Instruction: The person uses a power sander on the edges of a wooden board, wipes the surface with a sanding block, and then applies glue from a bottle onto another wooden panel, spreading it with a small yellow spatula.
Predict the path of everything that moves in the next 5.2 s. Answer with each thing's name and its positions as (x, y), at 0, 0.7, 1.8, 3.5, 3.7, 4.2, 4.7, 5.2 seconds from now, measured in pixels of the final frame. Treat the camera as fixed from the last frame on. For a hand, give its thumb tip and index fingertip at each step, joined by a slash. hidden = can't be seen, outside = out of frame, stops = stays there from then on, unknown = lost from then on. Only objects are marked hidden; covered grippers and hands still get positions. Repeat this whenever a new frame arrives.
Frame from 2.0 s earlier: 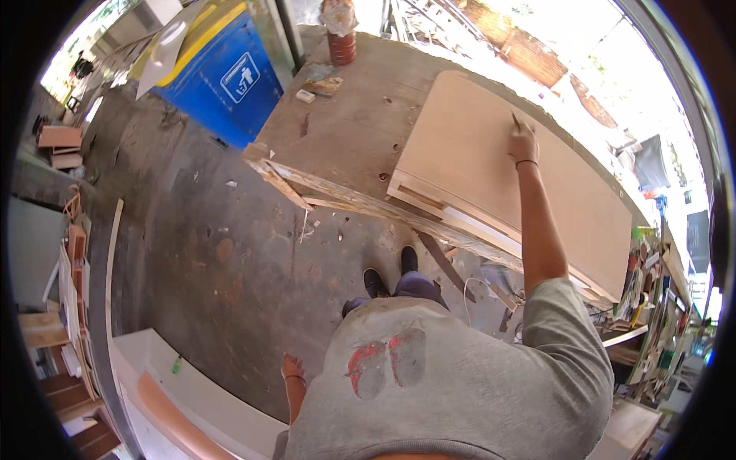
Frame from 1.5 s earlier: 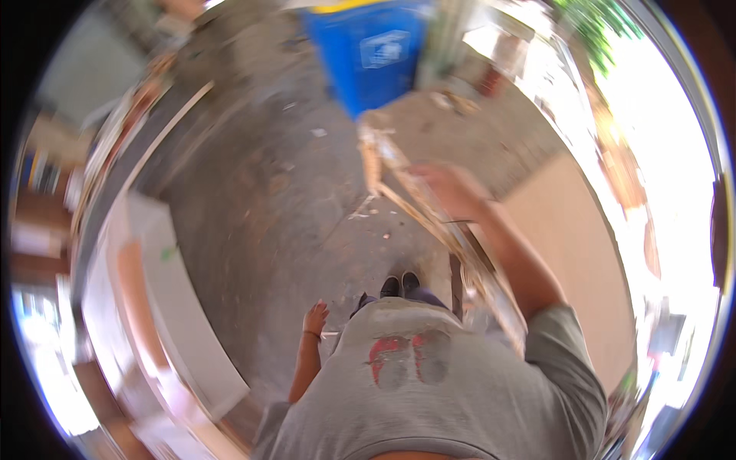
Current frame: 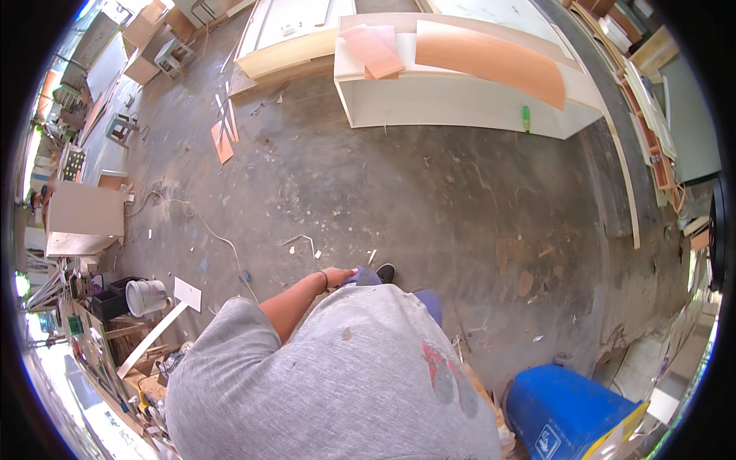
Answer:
large laminate sheet, orange face and grey back: (492, 60) (492, 60) (492, 60) outside (217, 45) (226, 276) (291, 391) outside
left hand: (358, 272)/(350, 280) (372, 136)/(363, 147) (375, 115)/(356, 121) (440, 177)/(447, 193) (429, 195)/(435, 219) (346, 322)/(371, 365) (390, 424)/(407, 431) outside
right hand: (459, 355)/(457, 354) (529, 187)/(528, 189) (494, 97)/(495, 115) outside outside (184, 192)/(187, 200) (190, 378)/(202, 377) outside

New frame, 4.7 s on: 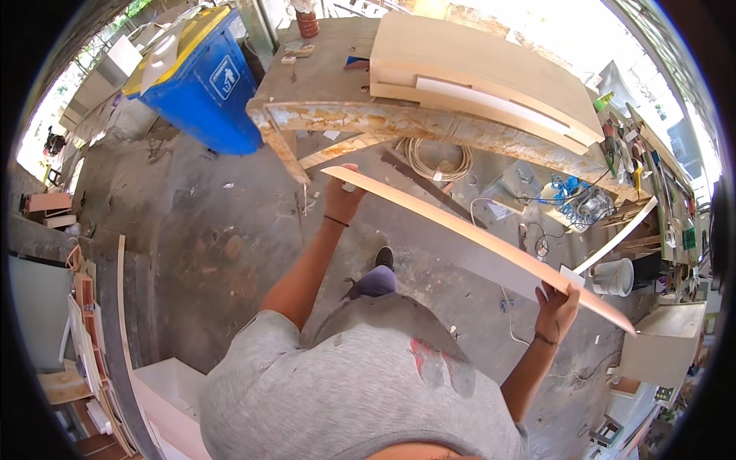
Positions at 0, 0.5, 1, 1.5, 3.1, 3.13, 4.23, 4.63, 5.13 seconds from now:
large laminate sheet, orange face and grey back: (471, 251) (483, 35) (479, 50) (504, 67) (487, 70) (482, 68) (462, 82) (464, 51) (450, 33)
left hand: (372, 184)/(355, 169) outside/(362, 14) (356, 13)/(333, 13) (417, 60)/(404, 43) (524, 93)/(523, 80) (531, 97)/(530, 85) (339, 163)/(345, 176) (393, 60)/(379, 49) (393, 65)/(378, 52)
right hand: (574, 285)/(562, 278) (617, 37)/(604, 48) (491, 60)/(496, 52) (479, 87)/(473, 74) (551, 107)/(560, 101) (549, 104)/(559, 98) (558, 90)/(561, 88) (503, 47)/(521, 57) (305, 37)/(296, 24)

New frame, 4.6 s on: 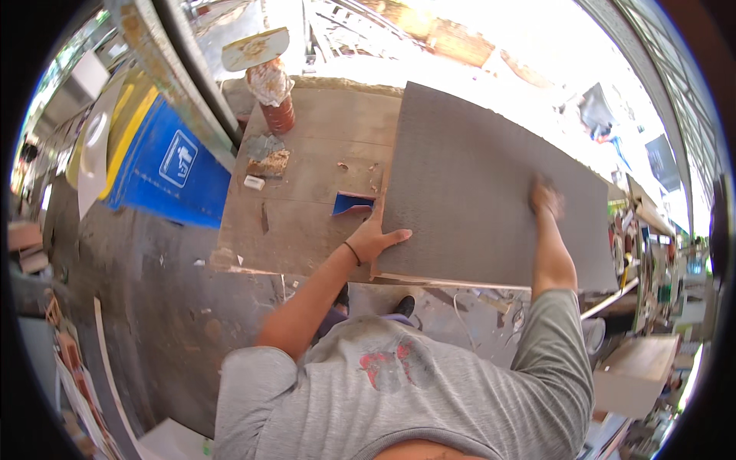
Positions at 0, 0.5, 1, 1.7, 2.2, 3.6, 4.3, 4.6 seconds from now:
large laminate sheet, orange face and grey back: (495, 190) (495, 189) (487, 205) (483, 213) (499, 210) stops
glue bottle with crusty white wrapping: (273, 98) (273, 98) (273, 98) (273, 98) (273, 98) (384, 192) (408, 220) (399, 152)
yellow glue spatula: (255, 48) (255, 48) (255, 48) (255, 48) (255, 48) (452, 169) (601, 278) (588, 338)
left hand: (409, 233)/(386, 191) (407, 238)/(385, 196) (396, 243)/(386, 199) (409, 210)/(386, 167) (360, 168)/(317, 145) (353, 224)/(368, 156) (383, 249)/(397, 182) (370, 173)/(383, 132)
right hand: (538, 174)/(552, 182) (282, 248)/(261, 205) (551, 235)/(565, 239) (516, 172)/(536, 183) (283, 218)/(262, 164) (465, 232)/(505, 187) (598, 301)/(596, 296) (572, 343)/(582, 343)

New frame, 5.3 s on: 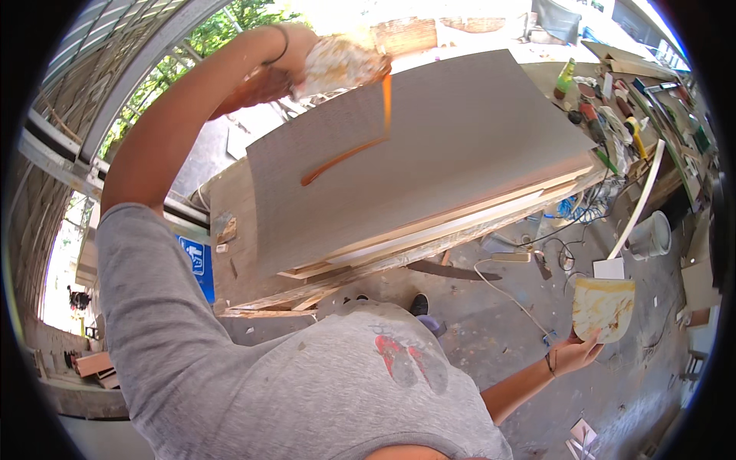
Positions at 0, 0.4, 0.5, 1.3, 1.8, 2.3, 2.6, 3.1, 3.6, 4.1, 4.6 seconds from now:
large laminate sheet, orange face and grey back: (408, 155) (408, 155) (408, 155) (408, 155) (408, 155) (408, 155) (408, 155) (408, 155) (402, 183) (401, 170) (395, 170)
glue bottle with crusty white wrapping: (311, 71) (351, 27) (321, 54) (237, 152) (206, 190) (216, 231) (218, 242) (213, 235) stops
yellow glue spatula: (603, 309) (609, 334) (611, 326) (348, 102) (426, 140) (477, 171) (472, 177) (484, 170) (497, 145) (426, 132) (247, 201)
left hand: (292, 78)/(306, 60) (354, 34)/(354, 12) (324, 62)/(328, 31) (245, 175)/(230, 139) (217, 198)/(206, 184) (232, 230)/(210, 225) (243, 250)/(221, 251) (275, 227)/(281, 221) (290, 230)/(284, 218) (290, 230)/(287, 218) (289, 231)/(289, 222)
right hand: (602, 329)/(607, 323) (603, 354)/(609, 349) (600, 342)/(609, 337) (336, 124)/(315, 108) (418, 157)/(418, 143) (478, 190)/(483, 184) (478, 193)/(484, 186) (481, 199)/(491, 183) (501, 166)/(507, 148) (398, 116)/(404, 110) (239, 210)/(241, 205)

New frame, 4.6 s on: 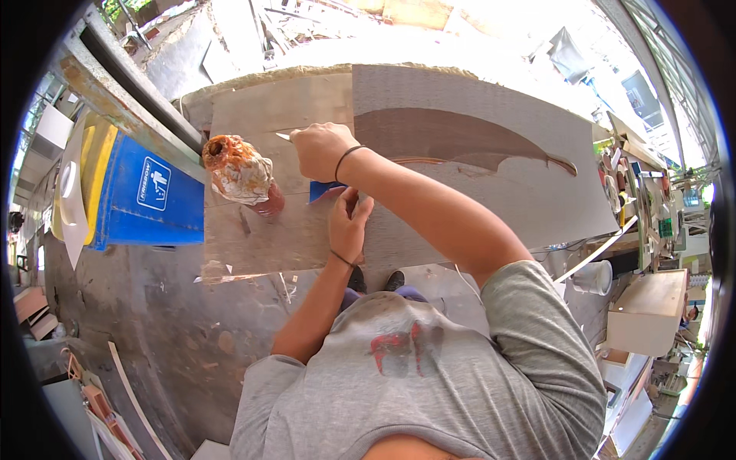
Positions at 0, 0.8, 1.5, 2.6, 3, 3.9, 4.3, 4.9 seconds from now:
yellow glue spatula: (287, 137) (509, 149) (523, 162) (561, 166) (479, 145) (410, 168) (341, 279) (442, 156)
left hand: (372, 202)/(360, 185) (374, 251)/(363, 255) (380, 242)/(364, 229) (413, 261)/(417, 270) (417, 257)/(427, 270) (444, 252)/(449, 260) (459, 248)/(456, 256) (441, 242)/(448, 257)
right hand: (312, 153)/(308, 145) (521, 158)/(513, 141) (534, 156)/(528, 138) (561, 156)/(556, 136) (482, 143)/(474, 124) (437, 179)/(415, 161) (381, 276)/(355, 271) (474, 143)/(444, 132)

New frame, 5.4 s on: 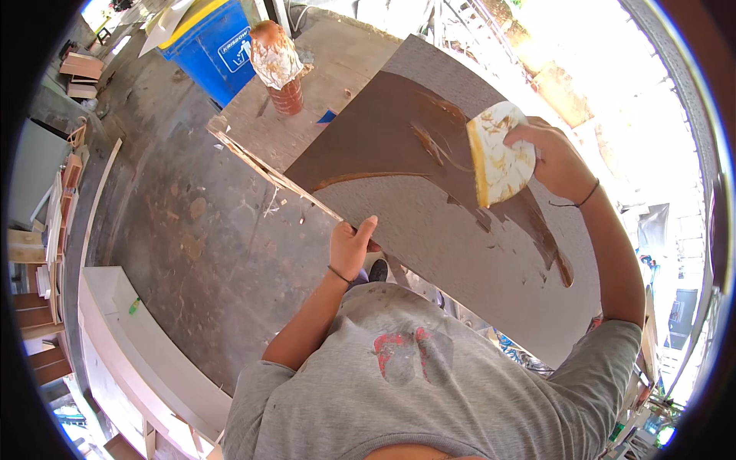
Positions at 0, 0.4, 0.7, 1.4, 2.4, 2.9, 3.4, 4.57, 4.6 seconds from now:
large laminate sheet, orange face and grey back: (449, 195) (440, 187) (431, 180) (428, 164) (450, 182) (445, 178) (451, 183) (472, 204) (472, 205)
yellow glue spatula: (500, 153) (471, 173) (434, 139) (413, 43) (451, 167) (456, 68) (470, 169) (492, 175) (494, 165)
left hand: (372, 216)/(372, 240) (377, 217)/(379, 236) (379, 229)/(376, 249) (383, 232)/(382, 240) (373, 228)/(377, 237) (374, 229)/(373, 248) (372, 233)/(375, 245) (363, 219)/(367, 246) (362, 218)/(367, 245)
right hand: (526, 154)/(510, 145) (486, 160)/(479, 152) (444, 134)/(438, 114) (420, 45)/(424, 26) (465, 161)/(469, 138) (464, 58)/(471, 44) (478, 171)/(489, 156) (504, 172)/(510, 155) (505, 161)/(512, 145)

